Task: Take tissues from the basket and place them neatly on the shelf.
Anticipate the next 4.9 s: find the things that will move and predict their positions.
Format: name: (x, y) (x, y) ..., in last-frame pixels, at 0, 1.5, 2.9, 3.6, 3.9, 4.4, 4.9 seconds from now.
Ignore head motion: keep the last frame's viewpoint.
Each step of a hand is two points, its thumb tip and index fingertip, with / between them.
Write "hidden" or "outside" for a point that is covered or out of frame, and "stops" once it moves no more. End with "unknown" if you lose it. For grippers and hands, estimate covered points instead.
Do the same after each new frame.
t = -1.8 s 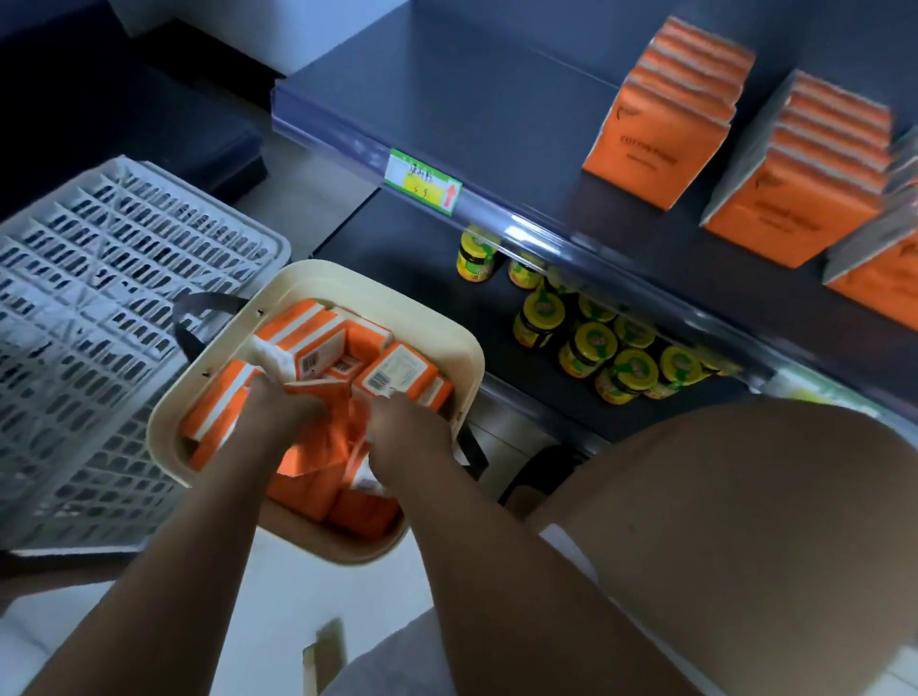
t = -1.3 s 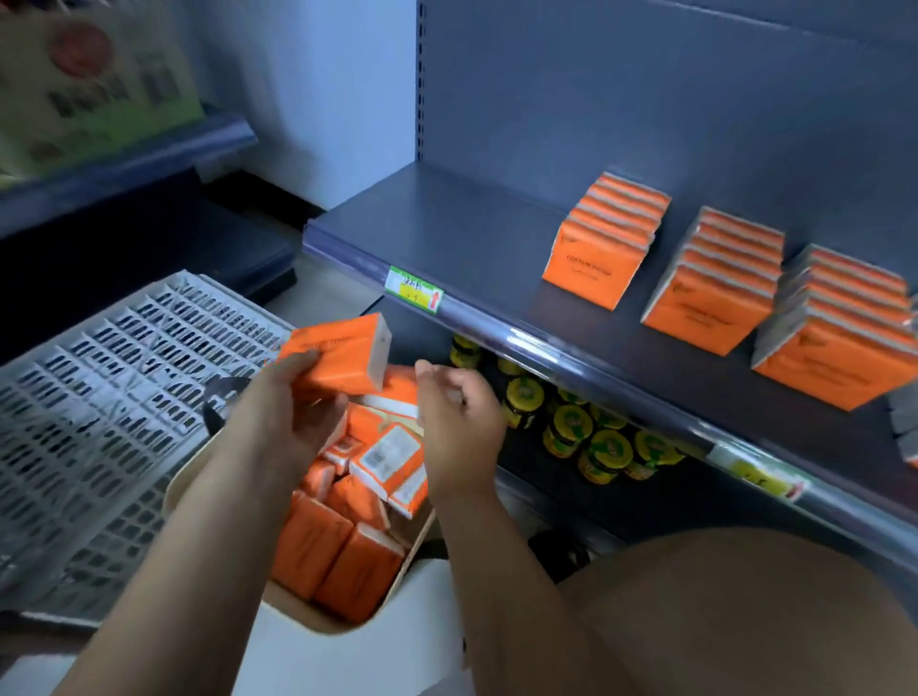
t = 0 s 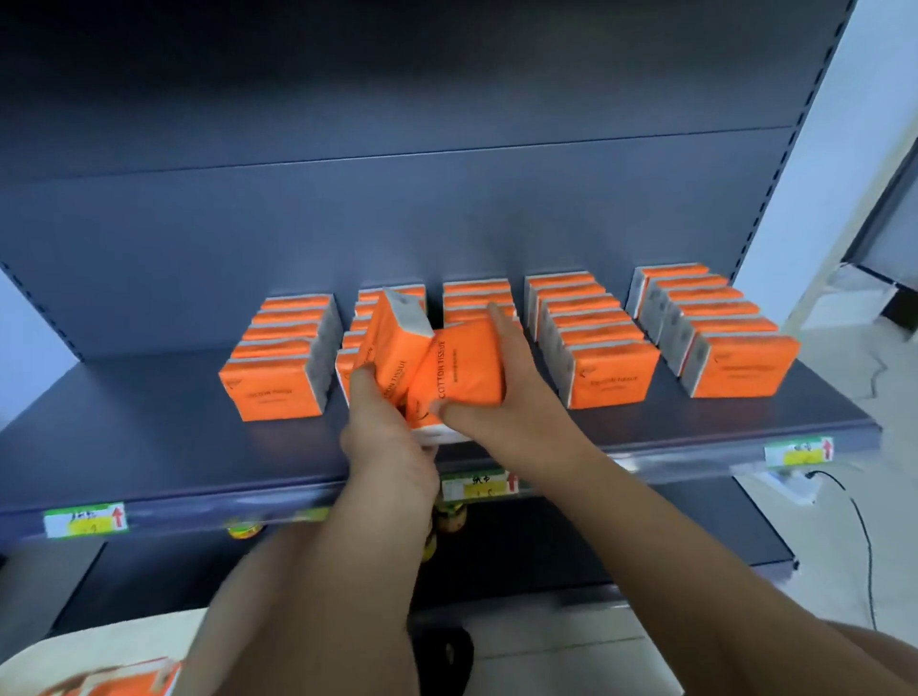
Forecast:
orange tissue pack: (393, 346) (318, 327) (370, 363) (383, 364) (393, 385) (373, 404) (379, 402)
orange tissue pack: (456, 376) (481, 388) (487, 386) (500, 383) stops
left hand: (378, 355)/(395, 364) (320, 341)/(305, 322) (364, 371)/(356, 344) (369, 373)/(350, 349) (367, 377)/(355, 363) (344, 396)/(335, 372) (354, 387)/(344, 371)
right hand: (440, 405)/(494, 303) (508, 389)/(488, 354) (493, 380)/(485, 336) (439, 371)/(423, 351) (419, 397)/(425, 362) (411, 408)/(396, 396) (400, 421)/(385, 393)

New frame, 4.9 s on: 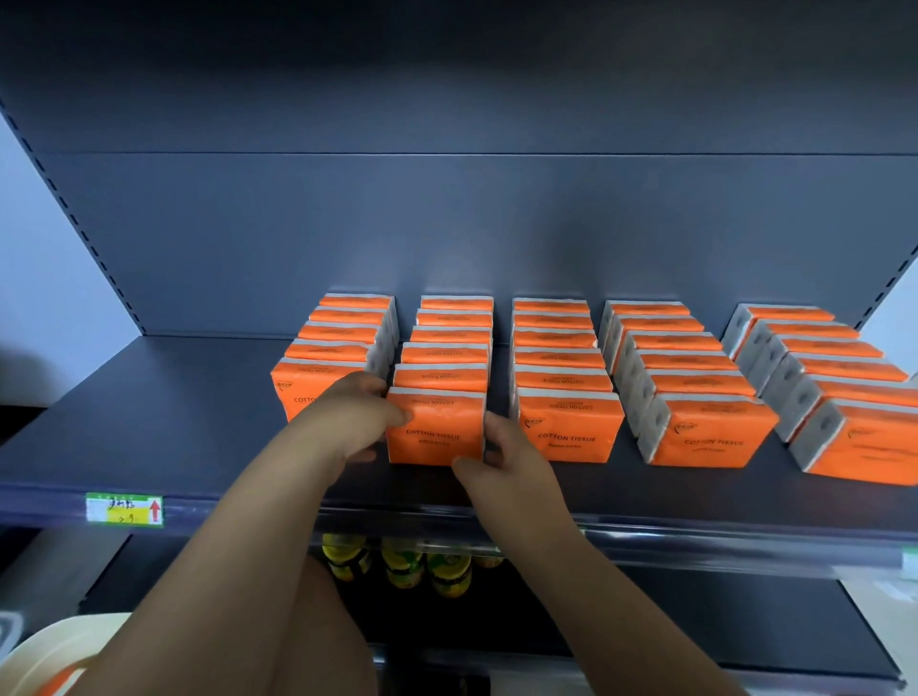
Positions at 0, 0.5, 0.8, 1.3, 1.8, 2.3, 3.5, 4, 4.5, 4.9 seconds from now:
orange tissue pack: (436, 428) (438, 423) (437, 424) (445, 411) stops
orange tissue pack: hidden hidden hidden outside outside outside outside (145, 676) (207, 613) (284, 556)
orange tissue pack: hidden hidden hidden hidden outside outside outside outside (248, 658) (350, 623)
left hand: (412, 410)/(403, 389) (414, 389)/(410, 388) (409, 390)/(398, 396) (345, 462)/(320, 447) outside outside outside unknown
right hand: (462, 460)/(449, 427) (459, 455)/(451, 419) (465, 459)/(456, 434) (416, 452)/(433, 415) outside/(108, 632) outside outside outside/(220, 631) (275, 665)/(264, 593) (383, 627)/(377, 554)

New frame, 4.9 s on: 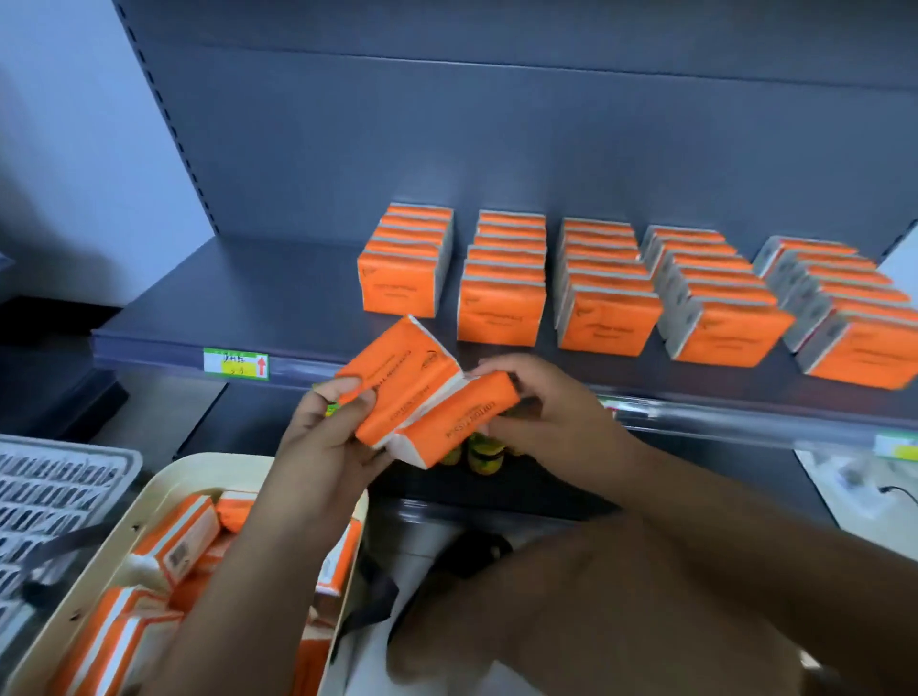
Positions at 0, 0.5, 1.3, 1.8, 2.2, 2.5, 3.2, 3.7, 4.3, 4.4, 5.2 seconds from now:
orange tissue pack: (397, 379) (394, 261) (377, 248) (373, 233) (368, 276) (371, 284) (386, 304) (387, 304) (391, 291) stops
orange tissue pack: (455, 419) (448, 341) (488, 242) (510, 227) (501, 224) (504, 232) (486, 268) (489, 283) (483, 318) (477, 321) (462, 331)
left hand: (372, 396)/(363, 389) (381, 296)/(355, 269) (387, 260)/(389, 259) (359, 255)/(364, 257) (362, 293)/(341, 280) (360, 310)/(340, 286) (385, 304)/(353, 301) (414, 302)/(341, 282) (439, 287)/(337, 268) (436, 286)/(338, 271) (382, 308)/(347, 306)
right hand: (479, 425)/(475, 374) (475, 306)/(469, 301) (491, 238)/(497, 233) (521, 226)/(520, 203) (519, 196)/(559, 199) (522, 200)/(567, 194) (498, 228)/(527, 211) (490, 241)/(516, 215) (478, 304)/(459, 259) (477, 308)/(450, 262) (460, 323)/(446, 283)

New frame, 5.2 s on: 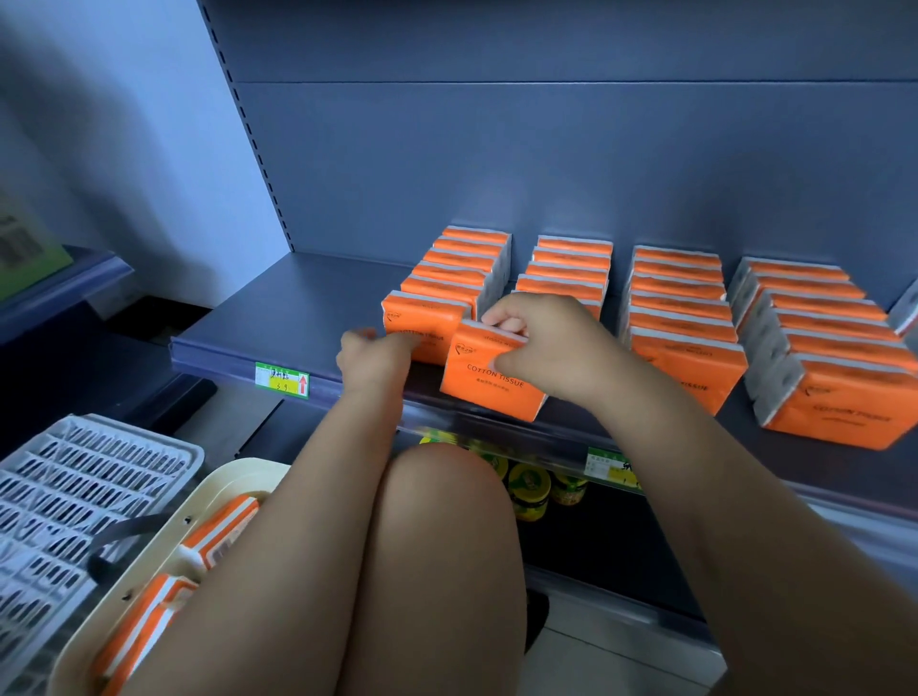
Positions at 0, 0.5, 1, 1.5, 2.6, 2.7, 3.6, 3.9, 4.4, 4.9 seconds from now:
orange tissue pack: (495, 372) (436, 373) (418, 350) (413, 351) (396, 350) stops
orange tissue pack: hidden hidden hidden hidden hidden hidden (306, 601) (306, 601) (344, 573) (339, 559)
left hand: (417, 338)/(386, 333) (420, 330)/(413, 348) (380, 309)/(370, 340) (374, 324)/(377, 331) (360, 338)/(334, 314) (338, 368)/(310, 340) (235, 605)/(216, 578) (249, 623)/(235, 608) (232, 661)/(240, 617) (276, 649)/(260, 634)
right hand: (491, 364)/(481, 319) (426, 363)/(421, 324) (458, 344)/(467, 333) (440, 375)/(451, 363) (377, 342)/(400, 342) (354, 370)/(376, 342) (283, 583)/(305, 563) (299, 574)/(306, 545) (338, 554)/(332, 559) (305, 562)/(357, 573)

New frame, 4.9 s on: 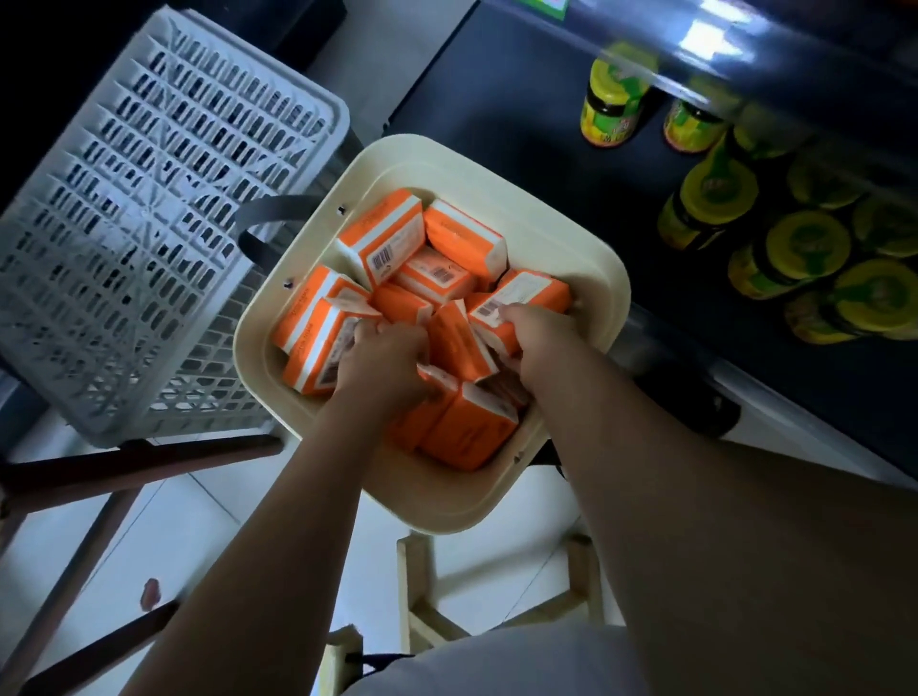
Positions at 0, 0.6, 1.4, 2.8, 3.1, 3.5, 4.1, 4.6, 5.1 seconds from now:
orange tissue pack: (376, 359) (372, 307) (518, 283) hidden hidden hidden outside outside outside
orange tissue pack: (518, 307) (476, 334) (710, 246) hidden hidden hidden hidden hidden hidden
left hand: (445, 381)/(428, 360) (400, 299)/(374, 303) (521, 222)/(486, 246) unknown
right hand: (481, 303)/(530, 322) (508, 267)/(522, 271) (724, 200)/(759, 203) unknown

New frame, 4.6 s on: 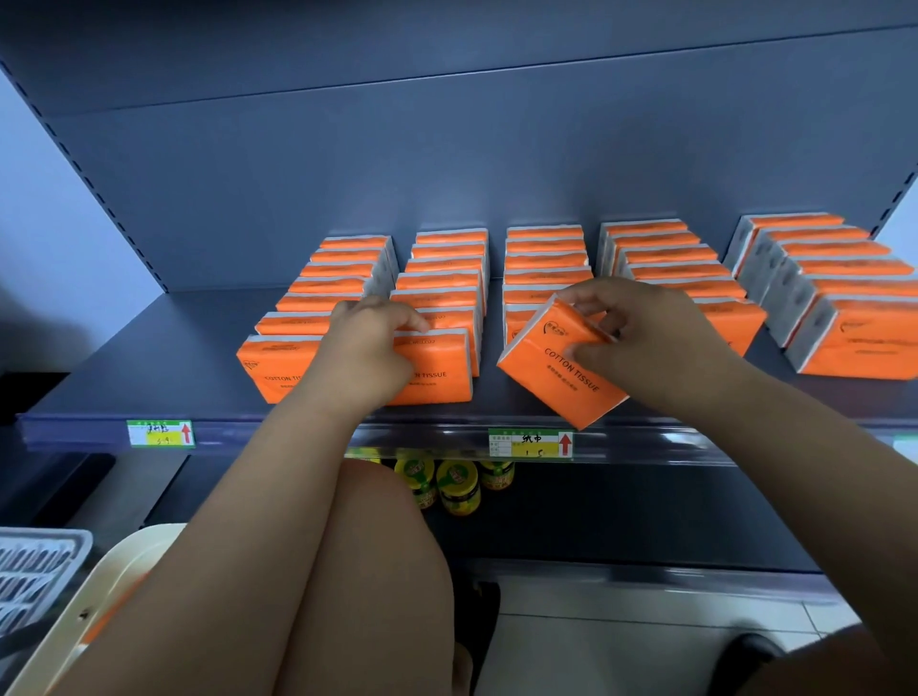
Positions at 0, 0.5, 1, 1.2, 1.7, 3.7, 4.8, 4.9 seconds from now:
orange tissue pack: (565, 363) (555, 369) (559, 371) (551, 366) (545, 364) hidden hidden hidden
orange tissue pack: hidden hidden hidden hidden hidden outside (240, 691) (233, 678)
orange tissue pack: hidden hidden hidden hidden hidden (201, 645) (179, 592) (174, 574)
left hand: (394, 368)/(427, 330) (396, 359)/(440, 329) (403, 359)/(433, 324) (407, 362)/(433, 325) (420, 364)/(434, 330) outside (241, 675)/(225, 609) (231, 665)/(223, 597)
right hand: (574, 347)/(560, 293) (567, 364)/(553, 303) (570, 366)/(538, 315) (566, 369)/(531, 325) (559, 364)/(528, 318) (217, 678)/(240, 675) (205, 615)/(229, 593) (195, 623)/(225, 580)

